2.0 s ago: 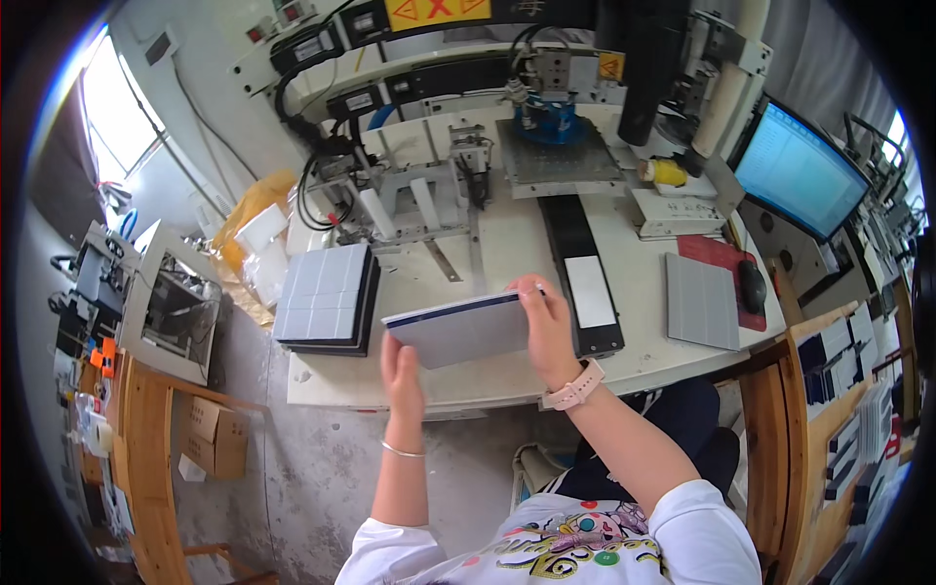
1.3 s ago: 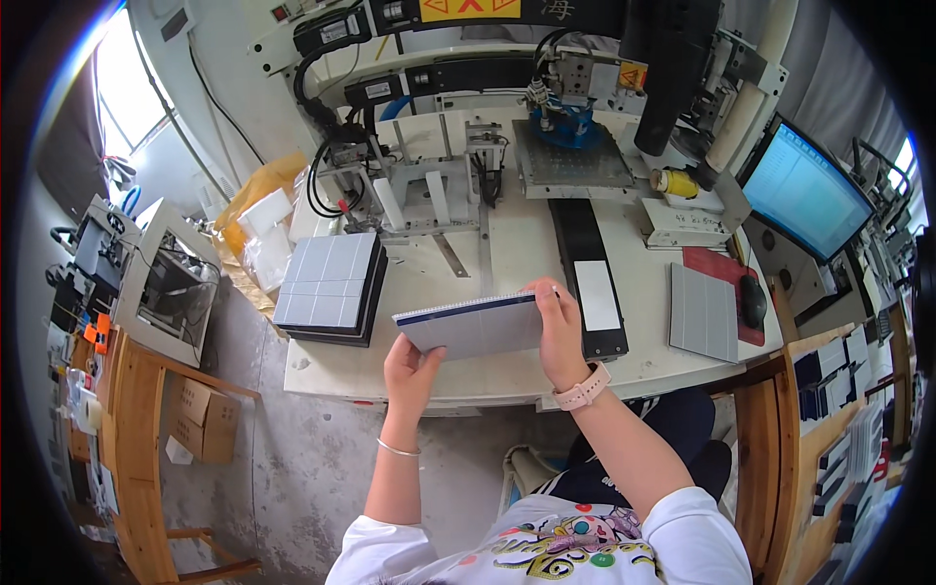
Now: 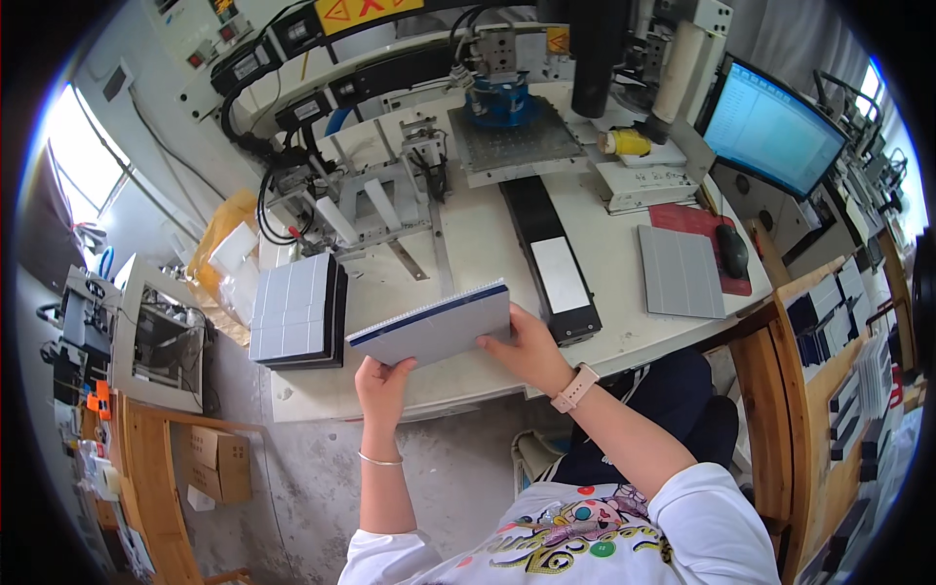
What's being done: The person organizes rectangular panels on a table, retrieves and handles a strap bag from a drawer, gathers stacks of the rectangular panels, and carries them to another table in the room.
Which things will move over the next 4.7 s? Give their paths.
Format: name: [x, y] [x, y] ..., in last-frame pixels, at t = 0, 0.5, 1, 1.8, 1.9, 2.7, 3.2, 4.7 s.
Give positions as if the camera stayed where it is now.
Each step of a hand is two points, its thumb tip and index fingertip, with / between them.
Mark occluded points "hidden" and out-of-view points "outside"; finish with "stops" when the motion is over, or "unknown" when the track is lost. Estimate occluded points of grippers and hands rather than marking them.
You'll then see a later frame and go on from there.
thin stack of gray panels: [431, 326] [445, 356] [726, 418] [878, 377] [884, 366] [857, 271] [852, 279] [854, 289]
left hand: [413, 358]/[402, 349] [411, 376]/[398, 350] [678, 430]/[683, 415] [763, 408]/[767, 406] [756, 404]/[759, 403] [649, 405]/[654, 403] [646, 399]/[643, 398] [707, 394]/[699, 391]
right hand: [484, 339]/[488, 314] [518, 402]/[523, 368] [735, 464]/[740, 430] [876, 419]/[875, 406] [881, 408]/[880, 397] [860, 280]/[861, 284] [857, 290]/[857, 293] [867, 300]/[864, 309]

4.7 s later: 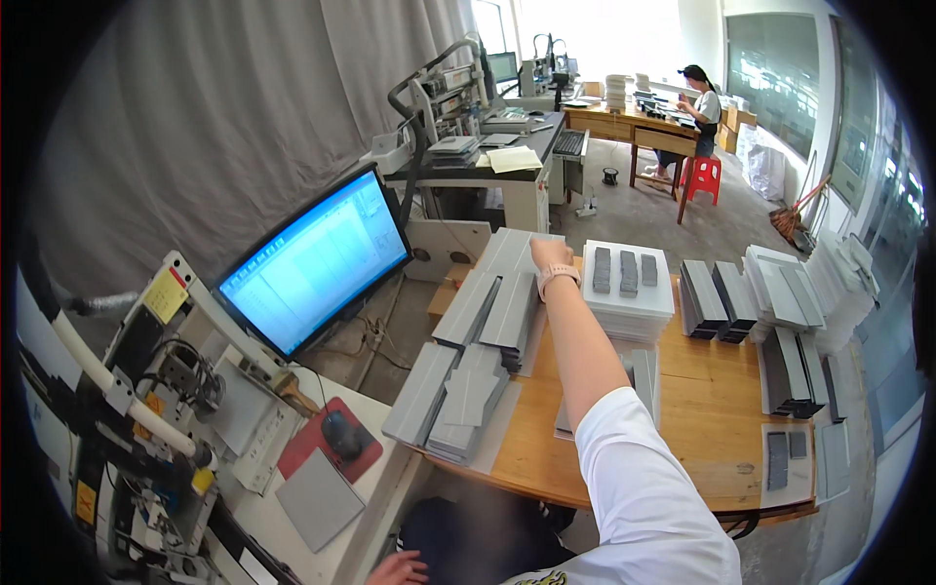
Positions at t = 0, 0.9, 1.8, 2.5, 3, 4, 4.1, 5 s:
thin stack of gray panels: [515, 254] [518, 274] [518, 282] [494, 274] [498, 280] [516, 264] stops
left hand: [409, 563]/[417, 555] [474, 255]/[476, 263] [485, 262]/[491, 265] [463, 252]/[470, 257] [471, 254]/[477, 257] [428, 197]/[448, 196] [429, 197]/[450, 196] [646, 323]/[642, 305]
right hand: [536, 243]/[548, 246] [541, 243]/[564, 253] [544, 246]/[564, 252] [496, 244]/[500, 242] [496, 251]/[501, 250] unknown

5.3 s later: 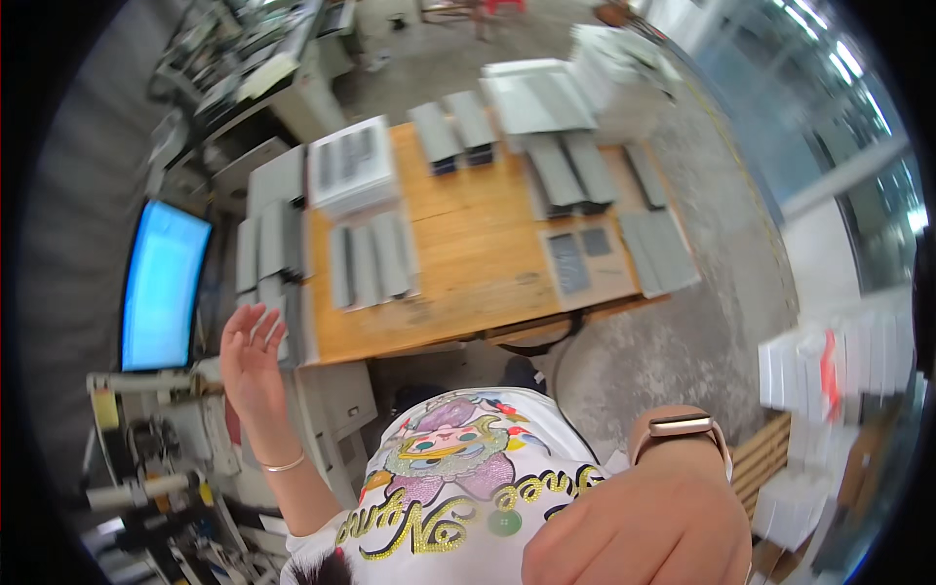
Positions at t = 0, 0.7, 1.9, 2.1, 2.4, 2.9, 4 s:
left hand: [234, 337]/[243, 307] [372, 548]/[370, 541] [457, 512]/[461, 507] [441, 533]/[442, 530] [475, 522]/[475, 516] [469, 507]/[469, 504] outside

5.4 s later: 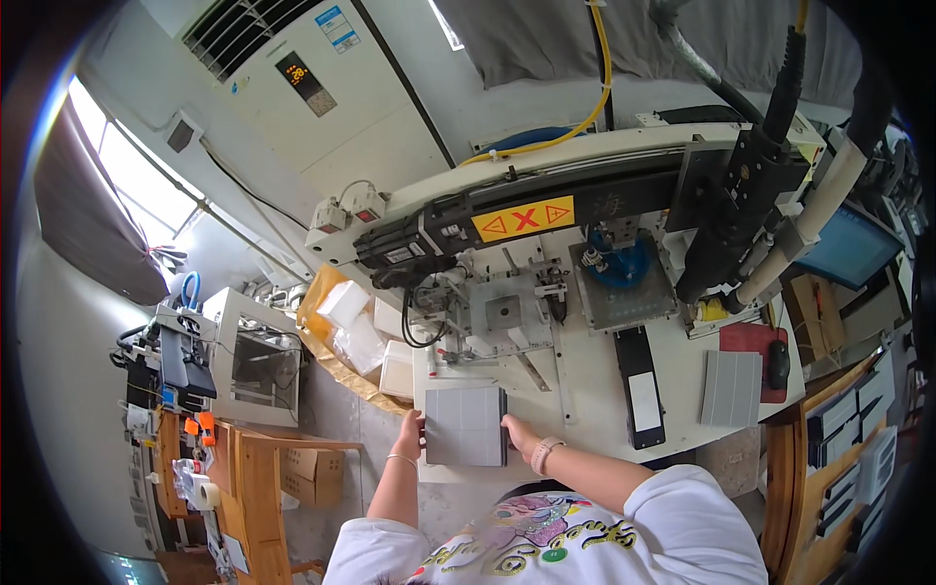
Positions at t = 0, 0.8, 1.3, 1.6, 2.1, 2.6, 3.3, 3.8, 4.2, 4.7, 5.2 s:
thick stack of gray panels: [465, 426] [514, 451] [496, 445] [565, 498] stops
left hand: [419, 410]/[433, 420] [463, 445]/[471, 451] [451, 414]/[454, 411] [646, 438]/[651, 425] [766, 473]/[766, 477] [755, 550]/[754, 552] outside [739, 548]/[739, 542] [735, 549]/[735, 541] [738, 552]/[733, 548] [732, 560]/[728, 555]
right hand: [501, 421]/[498, 428] [551, 437]/[547, 448] [655, 482]/[641, 478] [732, 520]/[721, 512] [752, 553]/[749, 543] outside outside outside outside outside outside

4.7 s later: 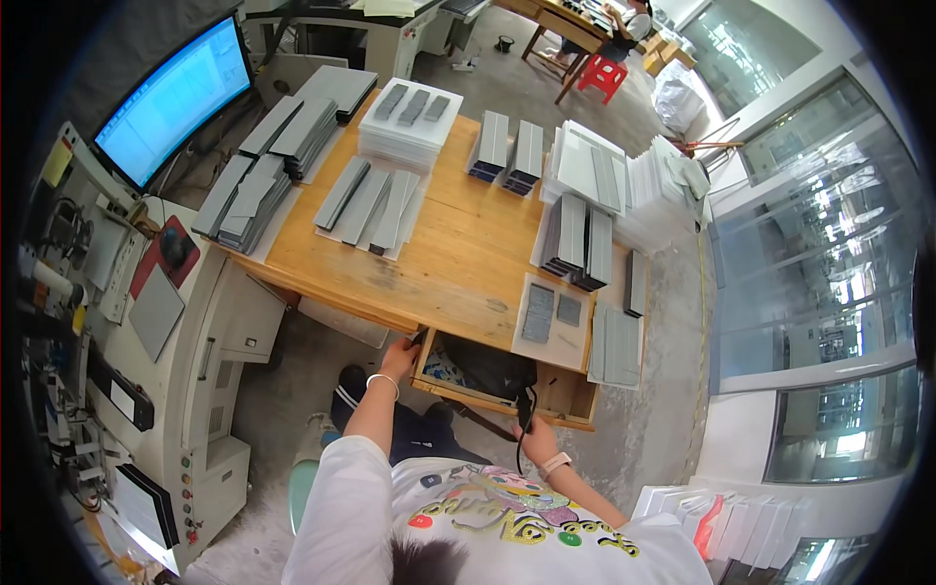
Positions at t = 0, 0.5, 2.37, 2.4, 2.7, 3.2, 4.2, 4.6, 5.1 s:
left hand: [418, 344]/[414, 346] [414, 358]/[411, 357] [418, 389]/[410, 375] [428, 385]/[424, 361] [475, 386]/[479, 383] [472, 388]/[478, 380] [480, 389]/[487, 384] [480, 391]/[491, 383] [441, 393]/[451, 381]
right hand: [515, 428]/[521, 422] [510, 423]/[520, 409] [547, 384]/[539, 380] [528, 389]/[521, 388] [500, 401]/[505, 395] [492, 393]/[497, 389] [521, 402]/[523, 401] [524, 399]/[524, 400] [533, 414]/[531, 404]

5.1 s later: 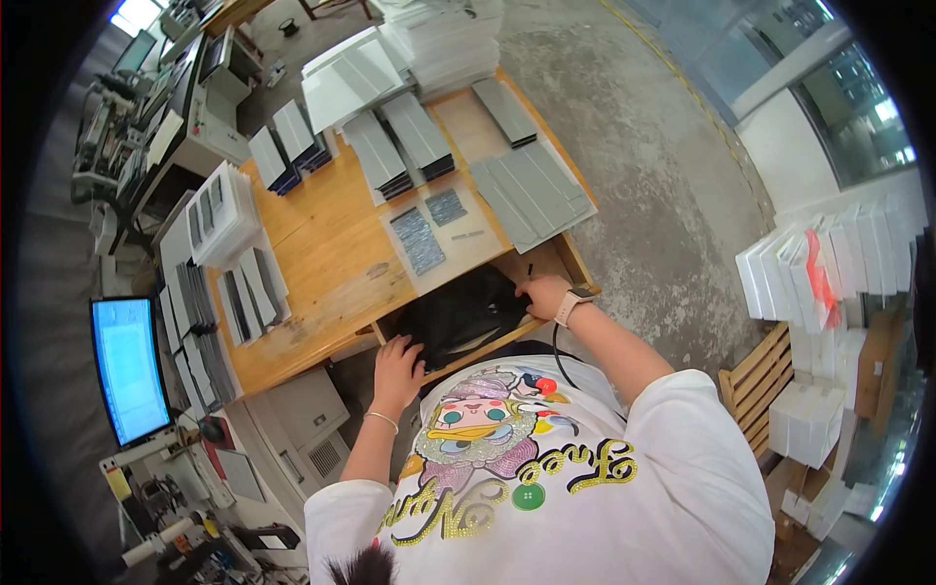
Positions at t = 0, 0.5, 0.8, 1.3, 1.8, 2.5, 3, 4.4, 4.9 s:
black strap bag: [456, 314] [448, 316] [442, 325] [434, 355] [420, 417] [330, 511] outside [340, 584] [210, 457]
left hand: [423, 362]/[422, 346] [442, 376]/[437, 365] [435, 382]/[424, 362] [383, 358]/[377, 328] [302, 378]/[282, 348] [166, 429]/[181, 435] unknown
right hand: [527, 307]/[520, 298] [515, 328]/[519, 319] [508, 315]/[517, 305] [493, 302]/[504, 302] [470, 366]/[469, 342] [130, 467]/[149, 415] [140, 447]/[183, 441] [228, 568]/[203, 522] [574, 226]/[536, 206]

